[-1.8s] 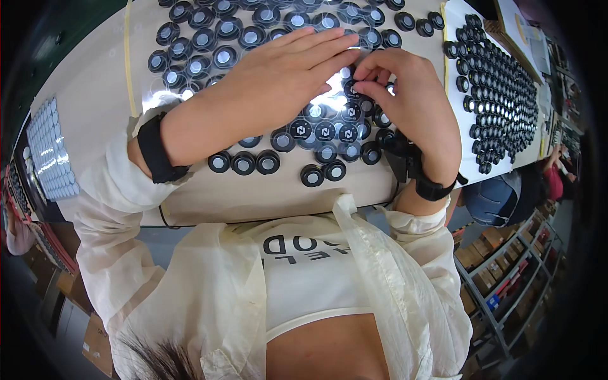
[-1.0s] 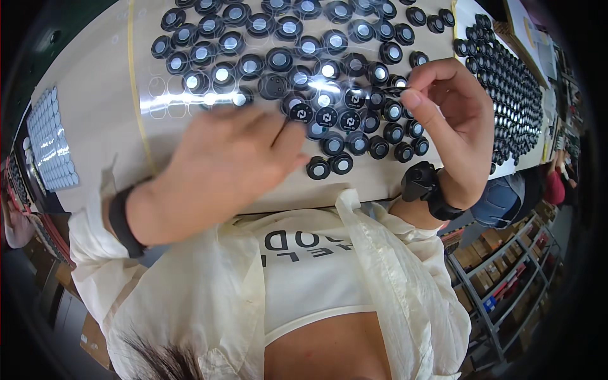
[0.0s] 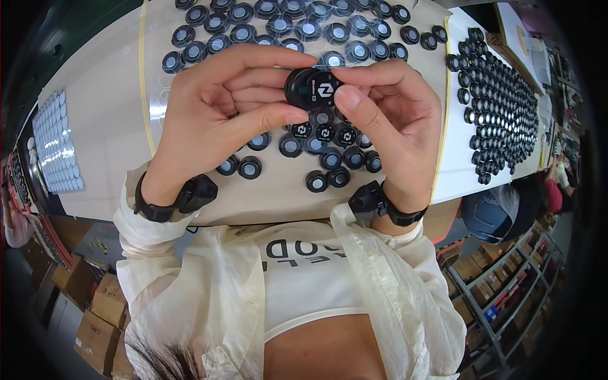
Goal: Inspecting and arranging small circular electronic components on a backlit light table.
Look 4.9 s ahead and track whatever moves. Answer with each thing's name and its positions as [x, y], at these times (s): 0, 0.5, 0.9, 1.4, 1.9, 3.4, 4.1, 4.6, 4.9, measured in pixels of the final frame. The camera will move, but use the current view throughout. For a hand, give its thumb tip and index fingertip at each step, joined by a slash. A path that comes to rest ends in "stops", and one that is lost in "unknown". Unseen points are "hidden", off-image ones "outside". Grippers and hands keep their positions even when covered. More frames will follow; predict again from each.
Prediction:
round black cap: [300, 87] [306, 85] [304, 77] [277, 18] hidden hidden hidden hidden hidden
round black cap: [250, 168] [250, 168] [250, 168] [250, 168] [250, 168] [258, 173] [295, 89] [300, 87] [303, 86]
round black logo sticker: [323, 89] [316, 87] [309, 77] [278, 18] hidden hidden hidden hidden hidden
round black logo sticker: [354, 118] [354, 118] [354, 118] [354, 118] [354, 118] [357, 115] [315, 92] [314, 88] [312, 86]
left hand: [293, 118]/[298, 52] [298, 111]/[300, 53] [299, 96]/[302, 54] [253, 30]/outside outside [249, 188]/[260, 159] [290, 112]/[297, 59] unknown
right hand: [336, 98]/[335, 75] [328, 95]/[326, 75] [320, 86]/[321, 70] [353, 83]/[353, 56] [396, 106]/[394, 86] [366, 126]/[374, 113] [328, 98]/[329, 80] [327, 92]/[328, 78] [320, 93]/[325, 78]

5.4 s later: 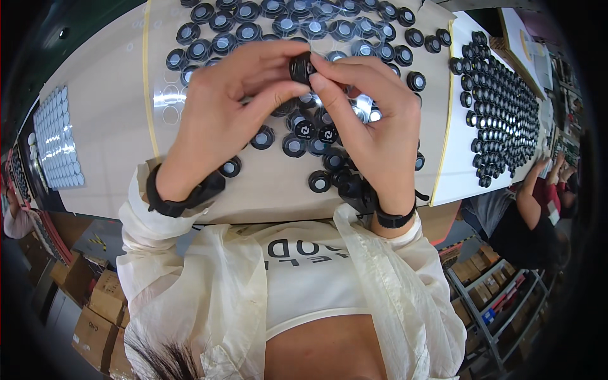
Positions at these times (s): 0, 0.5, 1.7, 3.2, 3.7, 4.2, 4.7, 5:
round black cap: [230, 166] [230, 166] hidden [307, 99] [308, 92] hidden hidden hidden
round black logo sticker: [350, 138] [350, 138] [398, 151] [316, 100] [312, 93] hidden hidden hidden
left hand: [292, 86]/[298, 46] outside [274, 130]/[307, 115] [293, 119]/[304, 72] [290, 112]/[301, 72] [259, 3]/outside [303, 50]/[344, 32] [310, 118]/[345, 91]
right hand: [320, 86]/[320, 57] [374, 114]/[375, 97] [390, 163]/[409, 148] [328, 100]/[334, 92] [321, 91]/[327, 92] [334, 94]/[329, 58] [342, 137]/[344, 122] [341, 133]/[342, 126]

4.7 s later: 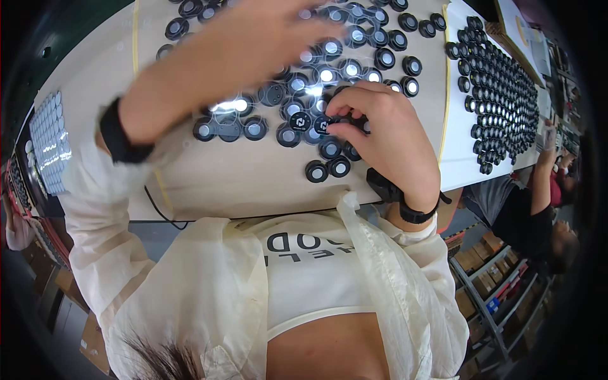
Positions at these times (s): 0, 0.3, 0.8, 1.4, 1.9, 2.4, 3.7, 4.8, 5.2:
round black cap: [316, 172] [316, 172] [316, 172] [298, 130] [275, 81] [285, 71] [291, 70] hidden hidden
round black logo sticker: [323, 124] [322, 127] [322, 131] [358, 101] [316, 87] [302, 68] [295, 69] hidden hidden
left hand: [293, 38]/[334, 17] [304, 107]/[338, 78] [306, 100]/[347, 76] [315, 186]/[303, 166] [280, 113]/[273, 59] [288, 96]/[284, 47] [293, 94]/[290, 43] outside outside
right hand: [338, 125]/[339, 110] [336, 121]/[337, 114] [345, 127]/[347, 125] [376, 105]/[382, 92] [333, 88]/[337, 76] [320, 73]/[321, 57] [310, 72]/[316, 59] [325, 78]/[317, 51] [344, 122]/[344, 106]

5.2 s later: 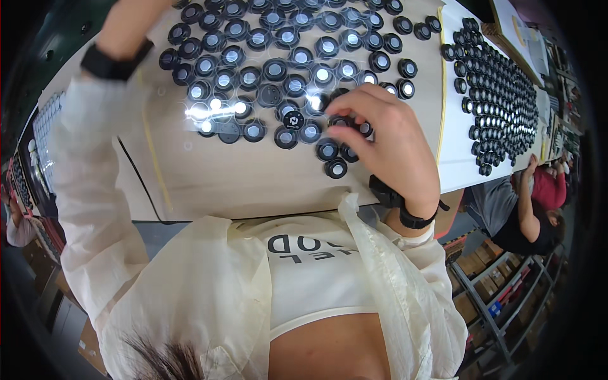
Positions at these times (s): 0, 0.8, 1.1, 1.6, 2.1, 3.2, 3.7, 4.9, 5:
round black cap: [206, 126] [206, 126] [206, 126] [206, 126] [206, 126] [195, 136] [230, 101] [239, 88] [236, 87]
round black logo sticker: [294, 120] [285, 123] [294, 157] hidden hidden [301, 123] [237, 102] [238, 89] [235, 88]
nearly empty clear backing sheet: [261, 62] [261, 62] [261, 62] [229, 27] hidden hidden hidden hidden hidden
left hand: outside [279, 92]/[314, 66] [278, 81]/[311, 49] [132, 49]/[135, 26] [161, 266]/[152, 261] [201, 154]/[188, 107] [220, 127]/[217, 70] [229, 111]/[226, 64] [227, 108]/[225, 63]
right hand: [333, 125]/[332, 109] [299, 123]/[302, 113] [319, 155]/[322, 144] [375, 117]/[387, 102] [373, 95]/[379, 85] [313, 126]/[323, 111] [257, 106]/[261, 79] [247, 98]/[249, 80] [246, 94]/[245, 78]

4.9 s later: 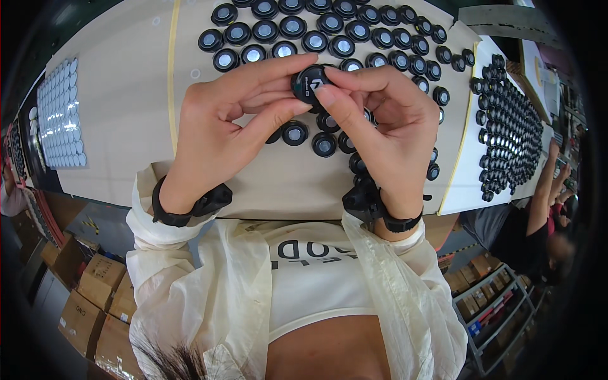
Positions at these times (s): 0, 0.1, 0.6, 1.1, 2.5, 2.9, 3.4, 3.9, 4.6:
full sheet of logo stickers: [61, 116] [61, 116] [61, 116] [61, 116] [98, 95] [108, 44] [122, 50] [157, 57] [173, 65]
left hand: [294, 104]/[305, 57] [292, 100]/[303, 56] outside [84, 94]/[66, 89] unknown
right hand: [321, 96]/[326, 79] [317, 92]/[321, 76] [320, 99]/[324, 46] [345, 130]/[342, 90] unknown

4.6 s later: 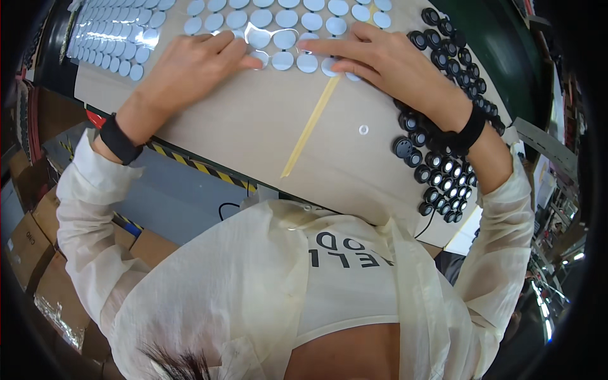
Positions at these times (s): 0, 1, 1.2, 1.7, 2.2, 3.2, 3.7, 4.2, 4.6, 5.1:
full sheet of logo stickers: [285, 24] [291, 38] [289, 27] outside [560, 218] hidden [510, 305] [495, 246] [478, 189] [477, 177]
left hand: [253, 69]/[228, 58] [249, 67]/[284, 64] [242, 62]/[288, 63] [203, 1]/outside unknown
right hand: [337, 69]/[312, 49] [331, 76]/[298, 58] [331, 70]/[299, 52] [370, 8]/outside unknown

